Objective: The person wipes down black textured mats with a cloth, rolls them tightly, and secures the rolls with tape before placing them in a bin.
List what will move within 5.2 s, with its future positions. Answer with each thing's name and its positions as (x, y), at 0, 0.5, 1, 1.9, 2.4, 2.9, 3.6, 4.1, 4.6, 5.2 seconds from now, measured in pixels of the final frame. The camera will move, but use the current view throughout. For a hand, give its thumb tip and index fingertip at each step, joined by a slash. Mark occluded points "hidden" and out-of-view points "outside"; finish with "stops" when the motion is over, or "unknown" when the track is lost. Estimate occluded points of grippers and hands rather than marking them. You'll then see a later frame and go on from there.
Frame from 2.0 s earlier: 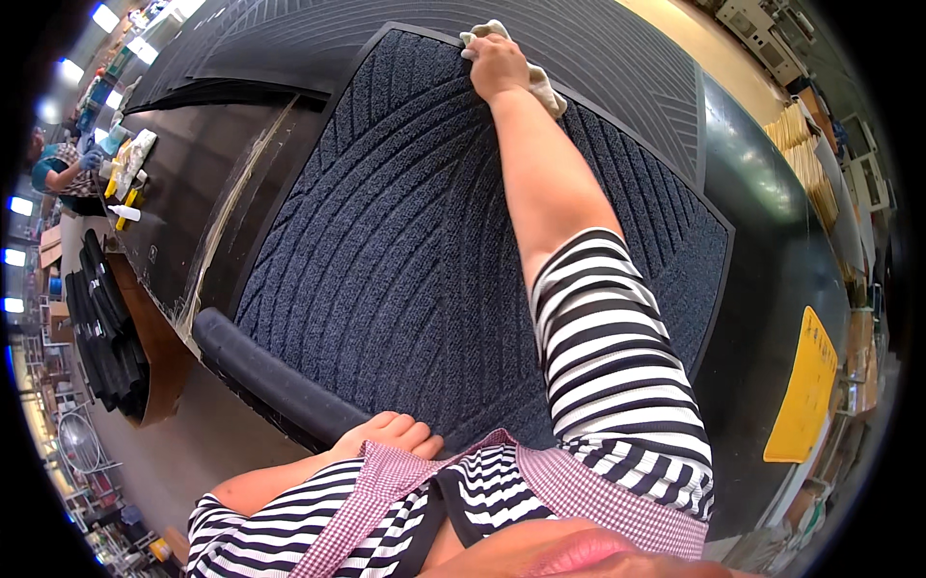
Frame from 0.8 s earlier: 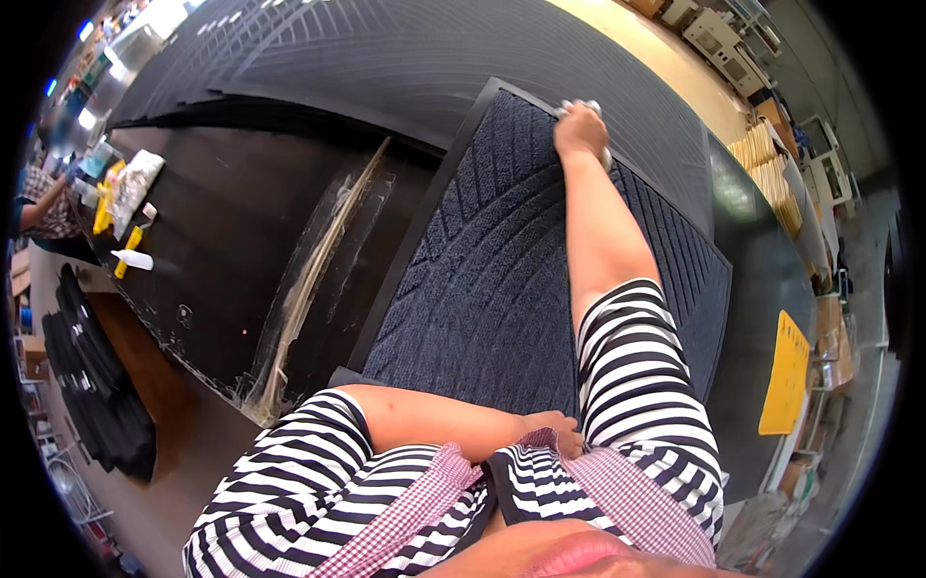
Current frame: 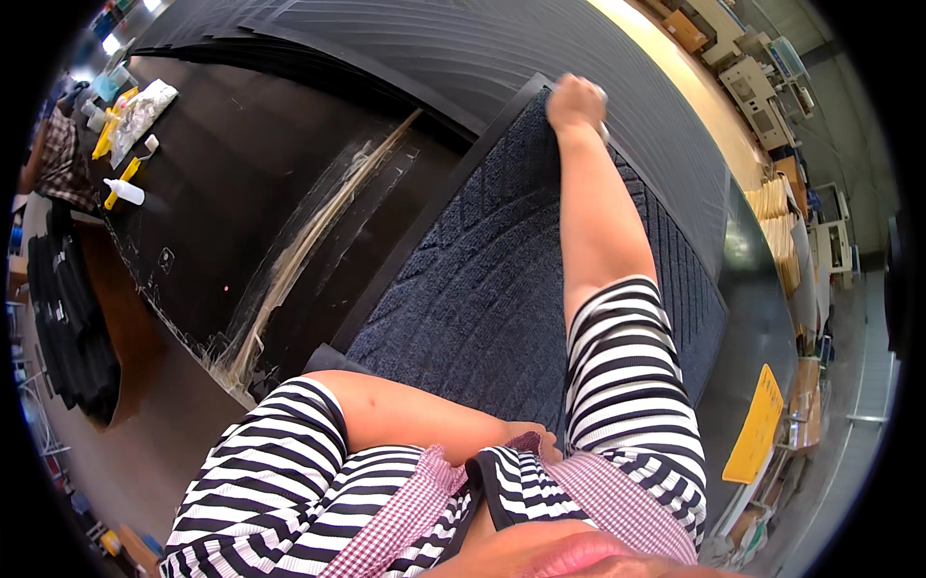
dark textured mat: (521, 289) (565, 313) (612, 386) (608, 322) (630, 298) (487, 439) (494, 456) (500, 471) (493, 473) (490, 439)
white cloth: (603, 123) (692, 324) (684, 488) stops
left hand: (542, 472)/(548, 465) (526, 474)/(553, 466) (516, 457)/(547, 447) (640, 336)/(629, 310) (579, 317)/(633, 289) (467, 485)/(499, 461) (282, 294)/(253, 286) (262, 310)/(259, 308) (249, 297)/(249, 308) (303, 262)/(289, 255)
right hand: (562, 89)/(562, 89) (699, 344)/(710, 332) (597, 483)/(622, 465) (605, 399)/(649, 363) (639, 354)/(662, 307) (616, 491)/(622, 483) (619, 537)/(626, 512) (618, 539)/(627, 508) (611, 546)/(617, 525) (571, 521)/(589, 504)

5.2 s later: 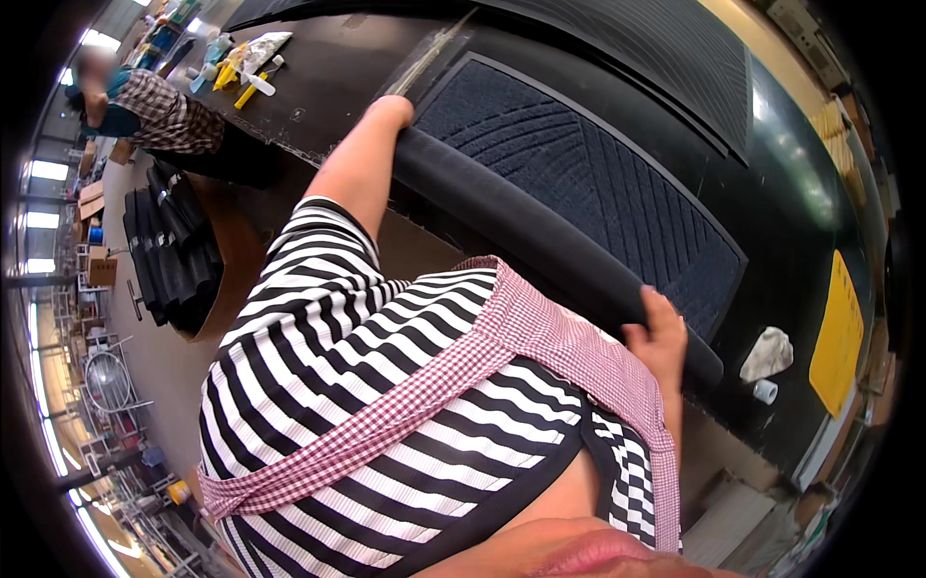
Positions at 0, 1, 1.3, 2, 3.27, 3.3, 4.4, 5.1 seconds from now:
dark textured mat: (557, 217) (608, 173) (584, 255) (612, 266) (563, 249) (559, 247) (605, 151) (625, 124)
roll of clear tape: (765, 392) (765, 392) (765, 392) (756, 390) (566, 302) (562, 307) (614, 195) (667, 98)
left hand: (404, 109)/(393, 112) (527, 166)/(566, 126) (490, 247)/(540, 194) (554, 255)/(580, 227) (598, 212)/(595, 205) (587, 222)/(586, 213) (584, 172)/(612, 143) (609, 114)/(625, 96)
right hand: (649, 325)/(662, 292) (648, 251)/(676, 201) (616, 317)/(643, 270) (763, 389)/(760, 386) (557, 280)/(650, 230) (555, 284)/(644, 234) (616, 186)/(617, 162) (670, 104)/(664, 92)

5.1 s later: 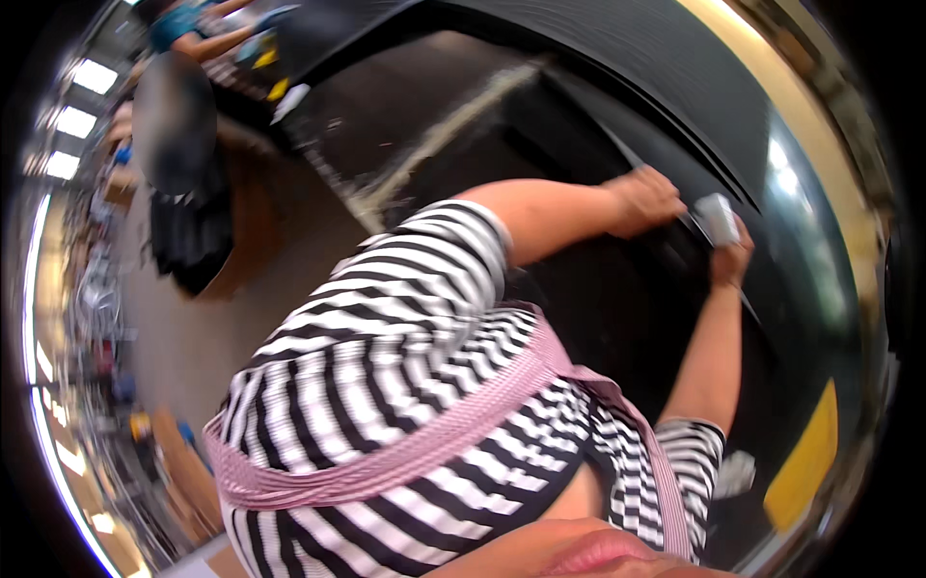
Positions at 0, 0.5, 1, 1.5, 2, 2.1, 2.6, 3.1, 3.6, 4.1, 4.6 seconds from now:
dark textured mat: (666, 238) (607, 308) (663, 218) (680, 179) (640, 244) (622, 272) (680, 197) (690, 174) (677, 217) (635, 286) (434, 302)
roll of clear tape: (716, 220) (585, 377) (714, 204) (694, 216) (635, 314) (607, 351) (670, 253) (696, 206) (669, 489) (685, 493) hidden
left hand: (653, 223)/(676, 210) (558, 303)/(602, 265) (617, 257)/(641, 235) (640, 195)/(681, 155) (600, 246)/(643, 214) (582, 272)/(624, 237) (641, 213)/(679, 187) (664, 186)/(699, 154) (652, 237)/(672, 193) (643, 309)/(625, 277) (366, 351)/(376, 292)
right hand: (717, 225)/(715, 210) (569, 365)/(595, 337) (701, 197)/(698, 185) (680, 215)/(686, 198) (627, 299)/(638, 273) (607, 329)/(617, 303) (655, 248)/(669, 229) (673, 217)/(680, 198) (677, 487)/(674, 483) (691, 396)/(676, 379) (534, 279)/(491, 250)

